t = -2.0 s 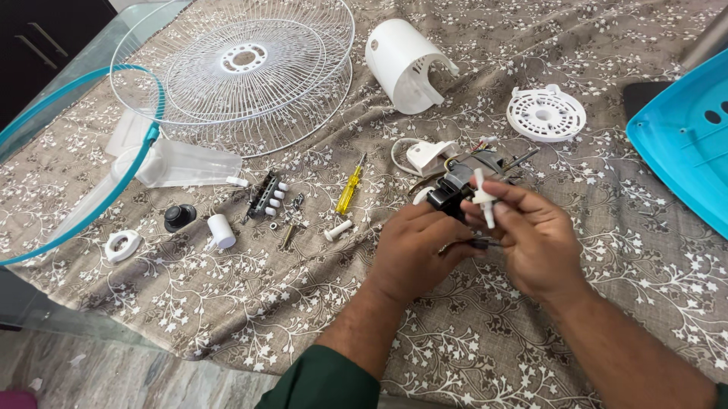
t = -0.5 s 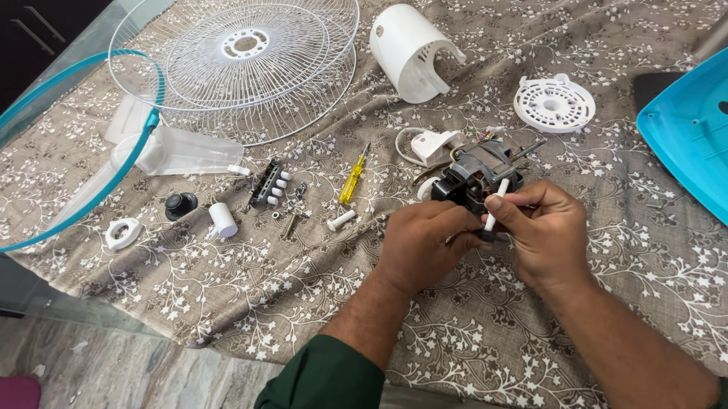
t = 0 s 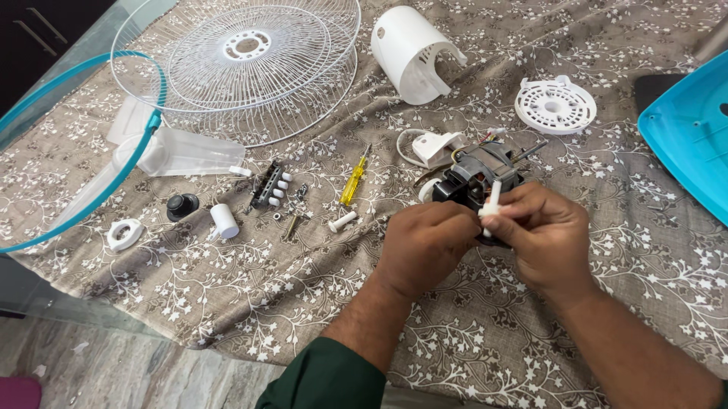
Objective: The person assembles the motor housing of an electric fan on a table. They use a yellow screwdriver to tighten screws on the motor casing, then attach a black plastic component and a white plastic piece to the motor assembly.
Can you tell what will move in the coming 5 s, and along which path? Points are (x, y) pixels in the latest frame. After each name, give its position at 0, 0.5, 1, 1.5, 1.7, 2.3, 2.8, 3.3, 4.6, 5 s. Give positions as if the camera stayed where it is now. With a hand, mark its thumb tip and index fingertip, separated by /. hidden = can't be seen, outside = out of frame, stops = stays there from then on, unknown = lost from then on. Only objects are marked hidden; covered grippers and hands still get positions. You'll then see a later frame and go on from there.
white plastic gear shaft: (491, 208) (472, 222) (460, 216) (456, 213) (458, 211) (460, 209) (465, 205) (467, 208) stops
black plastic gearbox cover: (485, 236) (482, 223) (471, 217) (465, 214) (467, 212) (469, 209) (474, 206) (476, 210) (474, 205) (461, 203)
left hand: (479, 234)/(472, 233) (482, 247)/(444, 190) (465, 239)/(440, 175) (453, 231)/(434, 179) (454, 232)/(435, 178) (451, 229)/(436, 180) (449, 240)/(439, 172) (445, 199)/(436, 171) (452, 204)/(445, 173) (451, 229)/(446, 169)
right hand: (492, 219)/(501, 218) (472, 242)/(478, 214) (452, 235)/(469, 208) (451, 229)/(466, 209) (454, 227)/(470, 210) (454, 225)/(469, 206) (459, 219)/(476, 202) (463, 221)/(477, 203) (462, 217)/(491, 193) (463, 221)/(473, 205)

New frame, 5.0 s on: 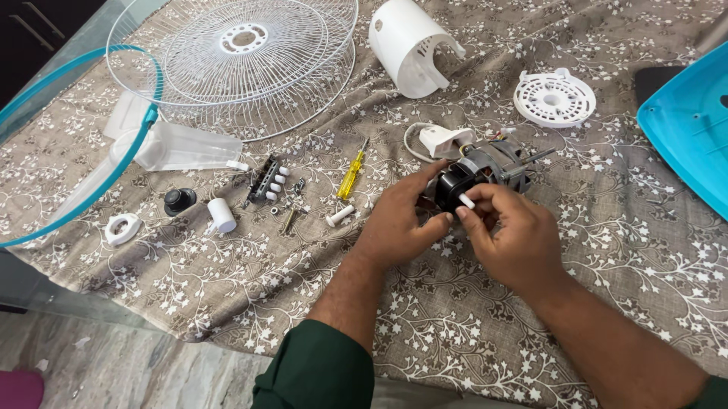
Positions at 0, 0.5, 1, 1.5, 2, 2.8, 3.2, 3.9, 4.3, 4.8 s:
left hand: (446, 220)/(443, 160) (454, 211)/(441, 168) (447, 213)/(438, 167) (446, 235)/(406, 154) (269, 211)/(263, 202) (279, 225)/(260, 212) (269, 201)/(276, 181) (284, 198)/(285, 187) (310, 194)/(309, 199) (330, 196)/(326, 197)
right hand: (459, 212)/(470, 196) (454, 206)/(468, 198) (464, 216)/(473, 196) (464, 220)/(472, 208) (374, 283)/(372, 265) (370, 220)/(362, 213) (368, 222)/(362, 215) (369, 222)/(364, 216) (368, 223)/(364, 217) (357, 220)/(357, 195)

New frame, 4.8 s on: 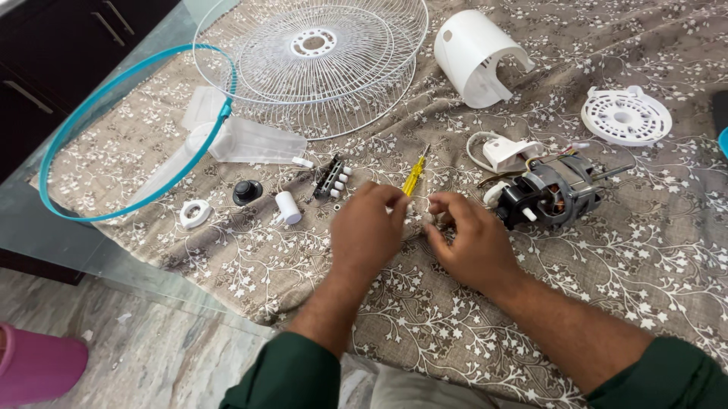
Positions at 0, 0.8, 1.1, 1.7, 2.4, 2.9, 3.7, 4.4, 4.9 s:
white plastic gear shaft: (529, 214) (529, 214) (529, 214) (533, 220) (542, 220) (544, 219) (519, 206) stops
yellow screwdriver: (415, 173) (415, 173) (415, 173) (415, 173) (415, 173) (415, 173) (415, 173) (417, 174) (448, 157)
small metal screw: hidden (524, 223) (573, 210) (562, 204) (546, 205) (545, 206) hidden hidden hidden
left hand: (406, 201)/(400, 202) (514, 214)/(502, 218) (524, 236)/(534, 180) (526, 229)/(517, 186) (537, 228)/(521, 185) (535, 227)/(523, 184) (517, 220)/(501, 168) (427, 197)/(403, 184) (443, 201)/(441, 192)
right hand: (428, 227)/(431, 202) (526, 237)/(535, 229) (584, 217)/(590, 209) (569, 207)/(570, 203) (548, 213)/(554, 204) (549, 206)/(568, 198) (525, 235)/(562, 185) (543, 239)/(564, 181) (570, 199)/(584, 188)

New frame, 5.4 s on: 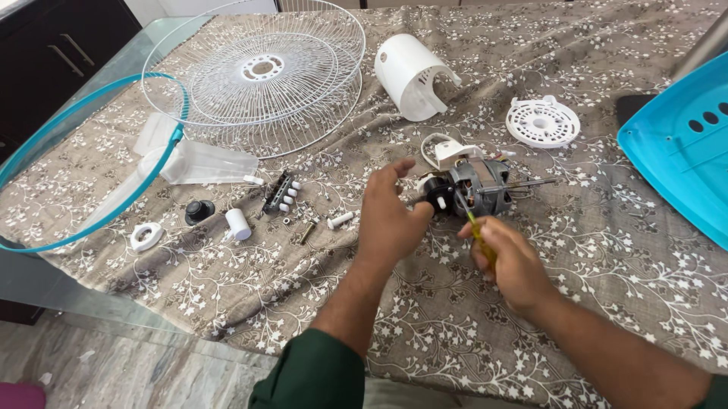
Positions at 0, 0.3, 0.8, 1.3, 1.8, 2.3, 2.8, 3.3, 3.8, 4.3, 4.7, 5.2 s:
left hand: (423, 208)/(416, 171) (432, 211)/(423, 166) (440, 216)/(434, 169) (439, 218)/(433, 173) (439, 219)/(433, 173) (440, 218)/(423, 175) (439, 217)/(426, 173) stops
right hand: (487, 227)/(466, 233) (476, 244)/(471, 232) (466, 244)/(465, 240) (469, 240)/(469, 234) (482, 224)/(465, 235) (486, 216)/(464, 238) (483, 216)/(460, 237) (479, 216)/(455, 238) (462, 226)/(458, 235) stops

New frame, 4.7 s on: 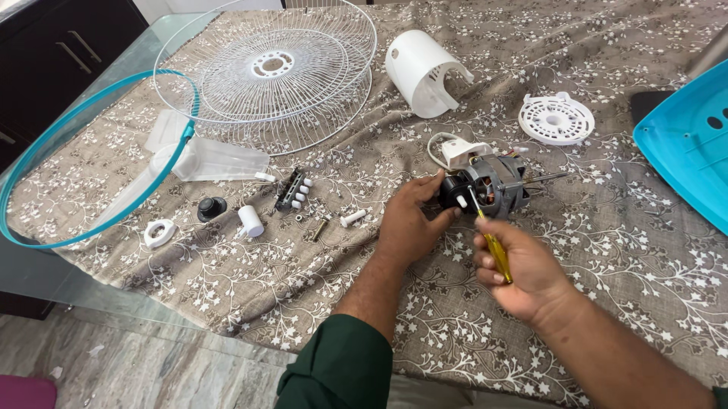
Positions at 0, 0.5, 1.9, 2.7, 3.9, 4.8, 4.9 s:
yellow screwdriver: (488, 231) (489, 232) (515, 215) (507, 219) (491, 220) (482, 240) (479, 245)
left hand: (458, 216)/(445, 172) (457, 216)/(445, 171) (466, 228)/(439, 174) (461, 226)/(439, 179) (461, 224)/(436, 173) (447, 220)/(415, 165) (446, 221)/(406, 161)
right hand: (485, 220)/(482, 229) (482, 220)/(487, 230) (509, 223)/(525, 214) (498, 229)/(511, 216) (500, 224)/(502, 226) (469, 248)/(480, 254) (463, 254)/(485, 262)

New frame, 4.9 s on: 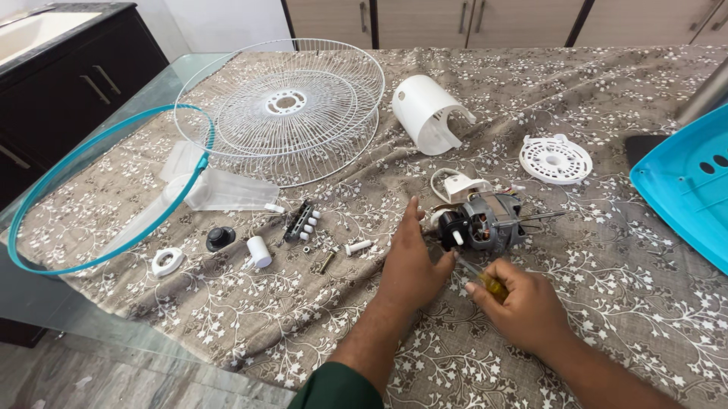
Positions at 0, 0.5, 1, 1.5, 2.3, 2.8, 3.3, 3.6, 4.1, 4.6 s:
yellow screwdriver: (485, 278) (469, 303) (470, 303) (470, 303) (473, 298) (475, 293) (473, 297) (473, 295) (481, 273) (482, 279)
left hand: (452, 255)/(414, 196) (333, 237)/(333, 226) (351, 239)/(357, 236) (340, 235)/(337, 235) (366, 224)/(367, 225) (447, 256)/(428, 238) (447, 256)/(431, 230) (448, 253)/(431, 225) (442, 251)/(437, 211) (444, 254)/(442, 213)
right hand: (468, 288)/(490, 296) (460, 310)/(476, 299) (460, 310)/(475, 301) (459, 311)/(474, 300) (456, 303)/(475, 301) (463, 299)/(478, 299) (461, 303)/(475, 297) (458, 302)/(477, 297) (486, 282)/(485, 282) (478, 284)/(474, 264)

